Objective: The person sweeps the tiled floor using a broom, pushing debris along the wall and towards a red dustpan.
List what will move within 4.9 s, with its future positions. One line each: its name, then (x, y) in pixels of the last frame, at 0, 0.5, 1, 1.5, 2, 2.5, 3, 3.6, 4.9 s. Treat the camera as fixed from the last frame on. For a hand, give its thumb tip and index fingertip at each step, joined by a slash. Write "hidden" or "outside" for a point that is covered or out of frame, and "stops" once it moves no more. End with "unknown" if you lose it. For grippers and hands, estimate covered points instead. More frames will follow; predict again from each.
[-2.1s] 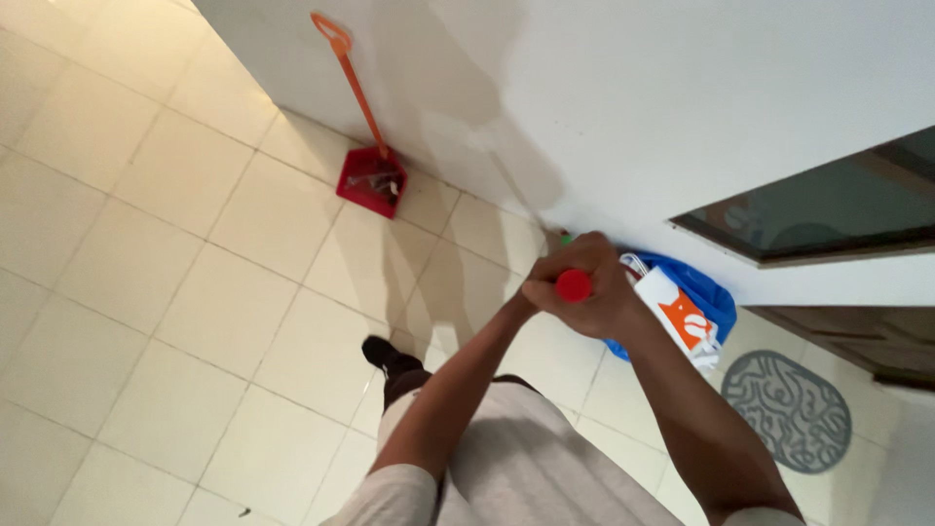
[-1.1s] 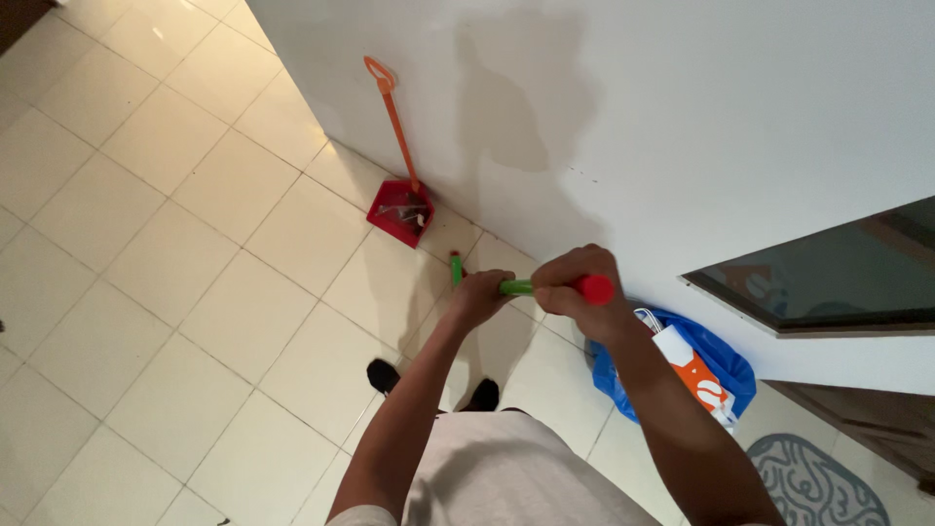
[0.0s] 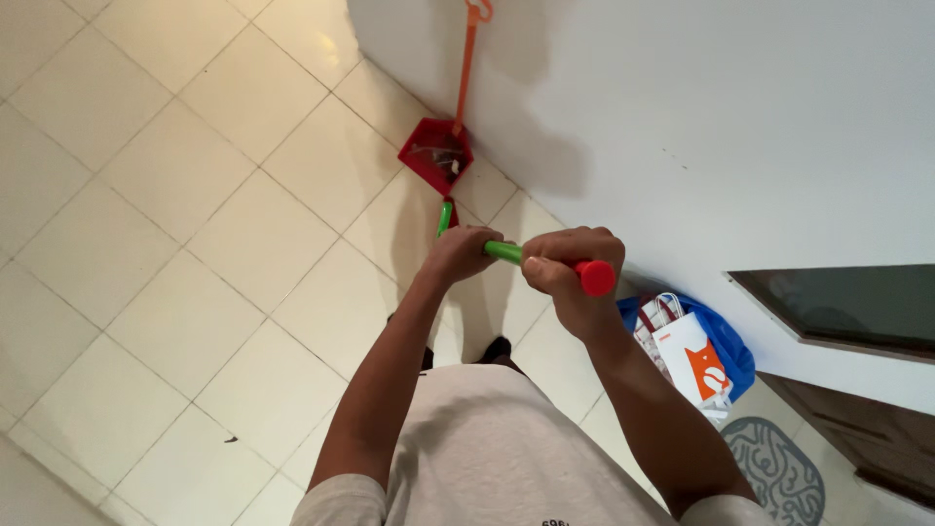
green broom with red bristles: (500, 250) (500, 264) (442, 264) (542, 229) (622, 178) (581, 195) (614, 166) (564, 201) (429, 222)
left hand: (501, 252)/(498, 252) (507, 261)/(497, 262) (441, 265)/(425, 275) (520, 215)/(515, 225) (594, 159)/(580, 170) (553, 194)/(548, 194) (589, 157)/(575, 164) (540, 203)/(539, 193) (438, 214)/(443, 213)
right hand: (538, 265)/(530, 273) (622, 286)/(680, 302) (524, 150)/(531, 193) (619, 157)/(658, 191) (782, 137)/(796, 165) (692, 99)/(735, 132) (772, 104)/(782, 147) (651, 150)/(695, 177) (485, 191)/(480, 224)

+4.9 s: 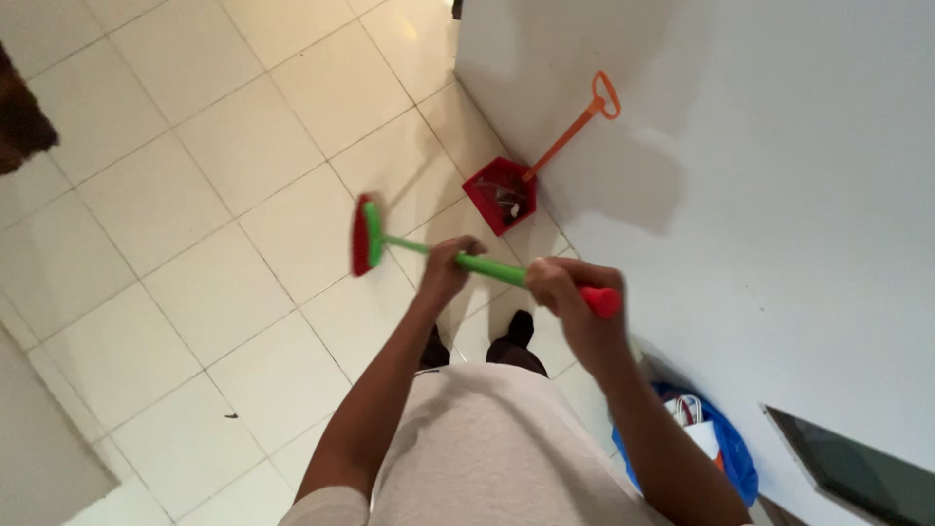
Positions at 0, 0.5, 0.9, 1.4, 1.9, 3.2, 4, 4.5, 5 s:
green broom with red bristles: (473, 263) (521, 253) (473, 261) (568, 238) (606, 248) (634, 266) (509, 236) (538, 264) (513, 240)
left hand: (476, 252)/(480, 251) (541, 245)/(532, 249) (477, 256)/(475, 264) (580, 226)/(578, 234) (598, 239)/(590, 246) (618, 257)/(623, 250) (515, 233)/(507, 234) (558, 272)/(543, 277) (525, 243)/(514, 247)
right hand: (547, 264)/(532, 290) (594, 295)/(609, 335) (608, 187)/(601, 244) (651, 257)/(635, 278) (837, 187)/(839, 252) (766, 245)/(761, 286) (594, 264)/(594, 292) (612, 274)/(598, 303) (726, 250)/(678, 295)

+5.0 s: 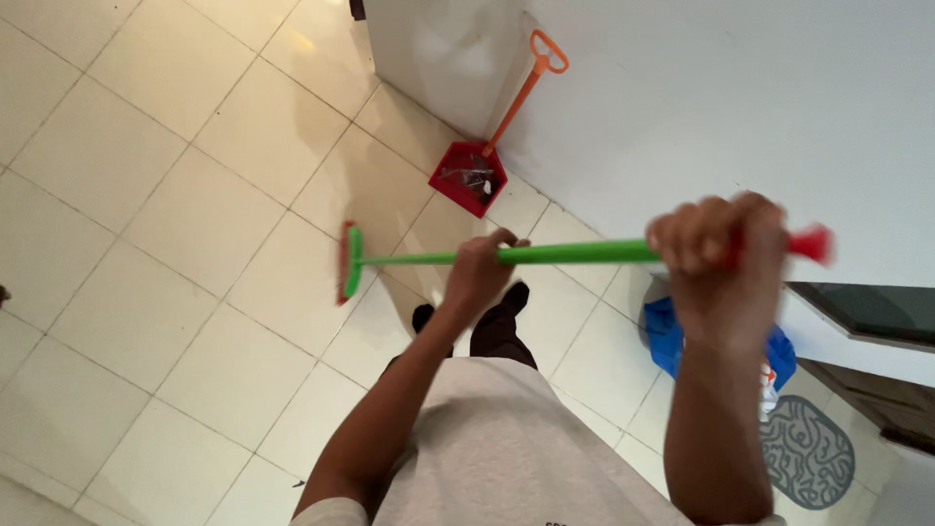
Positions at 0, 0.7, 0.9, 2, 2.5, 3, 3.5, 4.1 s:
green broom with red bristles: (517, 256) (514, 249) (517, 261) (471, 257) (630, 309) (766, 358) (763, 333) (715, 306)
left hand: (525, 241)/(515, 247) (533, 225)/(535, 232) (537, 237)/(527, 253) (475, 249)/(483, 248) (604, 303)/(619, 301) (714, 358)/(714, 343) (707, 320)/(695, 322) (673, 319)/(667, 307)
right hand: (755, 216)/(718, 273) (554, 290)/(578, 317) (644, 311)/(672, 335) (539, 244)/(547, 289) (836, 327)/(841, 393) (925, 371)/(891, 409) (848, 317)/(826, 347) (826, 325)/(807, 323)

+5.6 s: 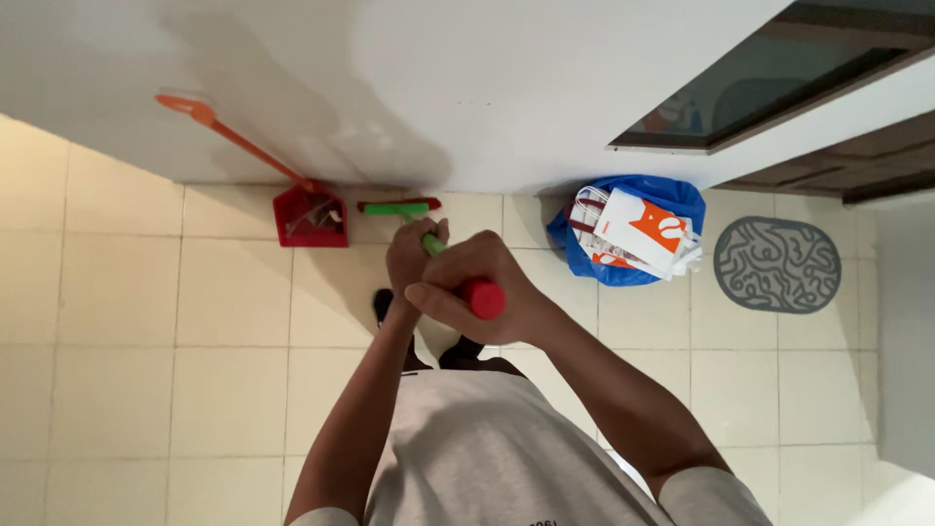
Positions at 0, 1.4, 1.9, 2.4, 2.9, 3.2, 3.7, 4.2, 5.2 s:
green broom with red bristles: (434, 245) (341, 312) (326, 296) (411, 334) (475, 320) (535, 379) (540, 335) (593, 391) (599, 404)
left hand: (450, 226)/(438, 240) (391, 280)/(384, 290) (375, 269)/(363, 279) (453, 297)/(438, 306) (502, 293)/(479, 297) (550, 339)/(528, 352) (557, 303)/(533, 310) (596, 349)/(570, 356) (606, 365)/(576, 371)
right hand: (417, 291)/(456, 305) (293, 395)/(337, 402) (262, 382)/(300, 381) (380, 456)/(410, 466) (462, 403)/(492, 407) (561, 490)/(598, 495) (534, 430)/(562, 438) outside outside

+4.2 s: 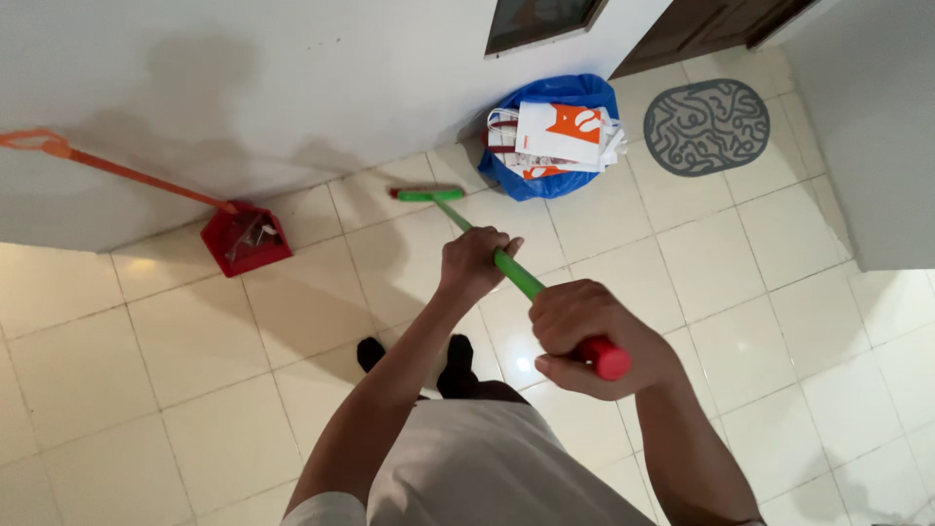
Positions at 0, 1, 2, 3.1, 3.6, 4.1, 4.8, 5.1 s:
green broom with red bristles: (508, 266) (518, 276) (404, 282) (274, 290) (288, 305) (268, 296) (293, 276) (297, 270)
left hand: (519, 242)/(500, 259) (530, 252)/(508, 269) (430, 252)/(417, 269) (310, 257)/(306, 274) (327, 268)/(324, 287) (306, 264)/(301, 280) (333, 247)/(326, 260) (334, 246)/(330, 254)
right hand: (544, 361)/(585, 358) (550, 389)/(597, 385) (410, 388)/(430, 377) (256, 370)/(272, 363) (288, 404)/(307, 386) (251, 380)/(268, 370) (275, 375)/(291, 363) (279, 343)/(288, 332)

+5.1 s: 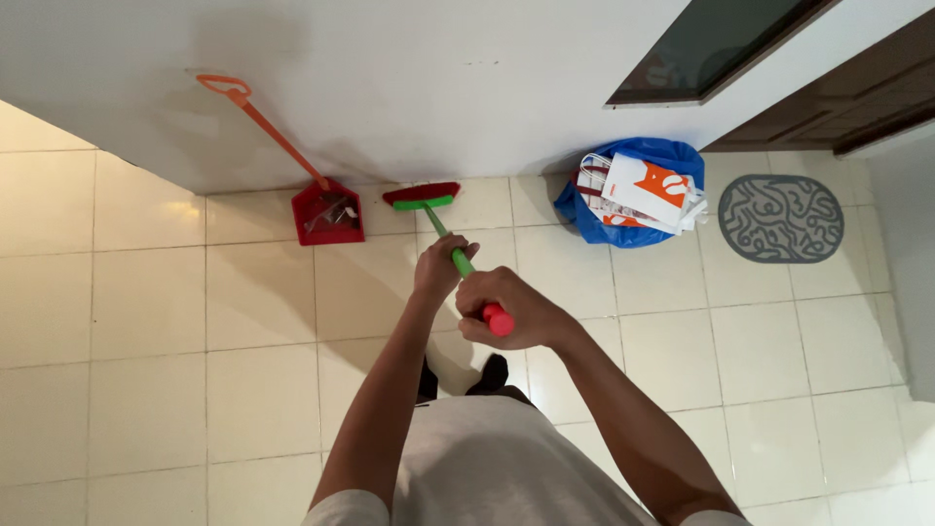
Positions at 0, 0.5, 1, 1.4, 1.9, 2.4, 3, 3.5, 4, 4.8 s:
green broom with red bristles: (460, 262) (459, 260) (473, 285) (451, 277) (442, 295) (440, 297) (462, 309) (466, 279) (534, 295) (656, 246)
left hand: (476, 245)/(466, 252) (475, 246)/(464, 255) (490, 266)/(473, 282) (473, 252)/(454, 269) (462, 270)/(450, 286) (463, 267)/(449, 278) (482, 280)/(465, 299) (487, 256)/(469, 272) (550, 272)/(526, 291) (648, 242)/(622, 253)
right hand: (468, 329)/(479, 321) (466, 329)/(481, 322) (490, 352)/(508, 342) (453, 365)/(475, 364) (447, 372)/(468, 364) (442, 381)/(457, 380) (478, 403)/(503, 395) (469, 354)/(483, 352) (574, 402)/(597, 395) (744, 321)/(779, 311)

